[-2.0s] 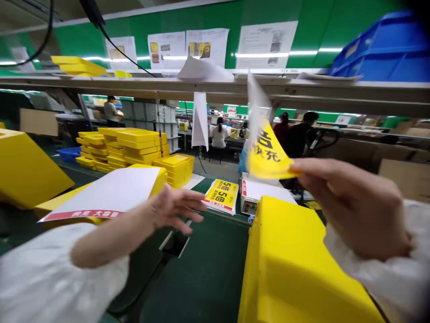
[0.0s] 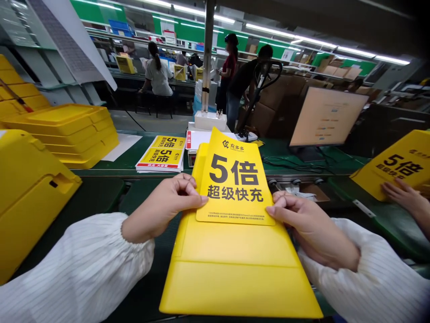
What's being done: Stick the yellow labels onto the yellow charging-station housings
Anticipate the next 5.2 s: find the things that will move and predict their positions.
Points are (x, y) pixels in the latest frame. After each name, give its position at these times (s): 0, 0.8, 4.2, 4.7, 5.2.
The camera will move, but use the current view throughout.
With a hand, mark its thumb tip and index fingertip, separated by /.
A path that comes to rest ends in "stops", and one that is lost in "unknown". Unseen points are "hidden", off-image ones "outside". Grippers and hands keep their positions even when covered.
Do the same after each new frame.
black power cable: hidden hidden (294, 165) (290, 172) (309, 179)
right hand: (266, 207)/(282, 218) (265, 208)/(281, 217) (299, 159)/(296, 161) (288, 171)/(284, 173) (309, 160)/(301, 165)

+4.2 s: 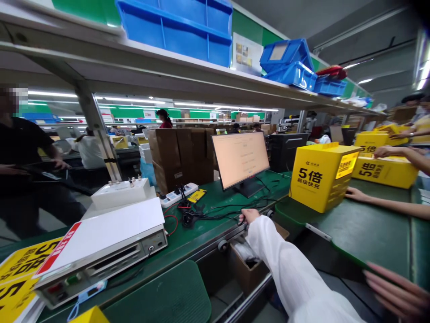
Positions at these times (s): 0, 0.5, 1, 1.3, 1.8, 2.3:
yellow charging-station housing: (89, 317) (89, 317) (89, 317) (89, 317) hidden outside
black power cable: (236, 216) (229, 235) (249, 242) (205, 241) hidden hidden
right hand: (238, 206)/(237, 210) (227, 234)/(225, 238) (239, 214)/(234, 224) (209, 304)/(205, 284) unknown

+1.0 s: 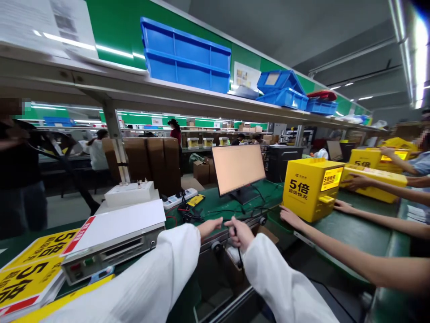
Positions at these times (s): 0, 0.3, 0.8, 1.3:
yellow charging-station housing: (60, 303) (60, 303) outside outside
black power cable: (236, 240) (197, 233) outside hidden
left hand: (226, 224)/(226, 228) (206, 198)/(210, 205) outside outside
right hand: (229, 216)/(225, 224) (196, 274)/(195, 266) outside/(2, 289) outside

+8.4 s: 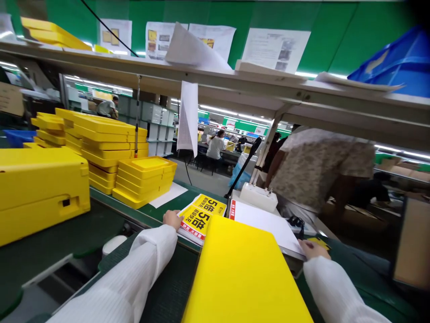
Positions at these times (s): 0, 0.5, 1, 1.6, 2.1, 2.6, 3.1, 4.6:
white backing sheet with red strip: (202, 216) (203, 183) (83, 247) hidden hidden outside outside outside
yellow printed label: (198, 220) (196, 223) hidden hidden hidden outside hidden outside
yellow printed label: (209, 206) (185, 209) (38, 223) hidden outside (97, 247) (142, 316) (142, 316)
left hand: (184, 213)/(181, 212) (194, 189)/(195, 186) unknown
right hand: (299, 239)/(302, 243) (286, 217)/(274, 217) (278, 232)/(285, 191) unknown

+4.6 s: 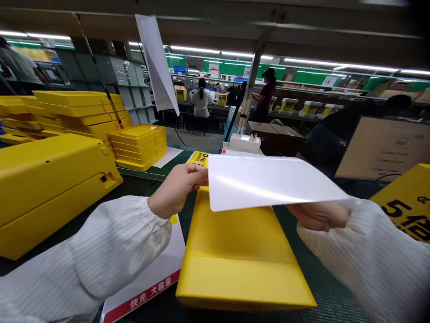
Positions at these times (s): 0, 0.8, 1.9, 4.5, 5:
yellow charging-station housing: (241, 247) (241, 247) (241, 247) (246, 204) (239, 207)
yellow printed label: (269, 182) (238, 186) (237, 187) hidden hidden
left hand: (217, 174)/(210, 180) (216, 203)/(200, 207) (216, 205)/(200, 208) (180, 206)/(197, 191) (199, 225)/(212, 226)
right hand: (275, 179)/(271, 178) (266, 210)/(278, 218) (265, 210)/(278, 218) unknown

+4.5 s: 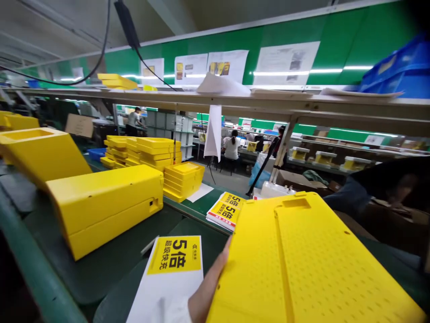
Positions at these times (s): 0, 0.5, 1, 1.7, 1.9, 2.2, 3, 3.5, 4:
yellow charging-station housing: (302, 269) (285, 271) outside stops
white backing sheet with red strip: (168, 283) (168, 283) (175, 283) (197, 302) (195, 296) (153, 294) (201, 306) stops
yellow printed label: (175, 255) (175, 255) (183, 243) (190, 241) (190, 228) (205, 217) (297, 216) (336, 213) (311, 257)
left hand: (230, 249)/(239, 238) (237, 280)/(247, 286) (166, 246)/(163, 250) (190, 245)/(190, 253) (185, 247)/(186, 253) (147, 256)/(143, 266) (273, 241)/(263, 217) (298, 229)/(279, 231) (284, 264)/(264, 262)

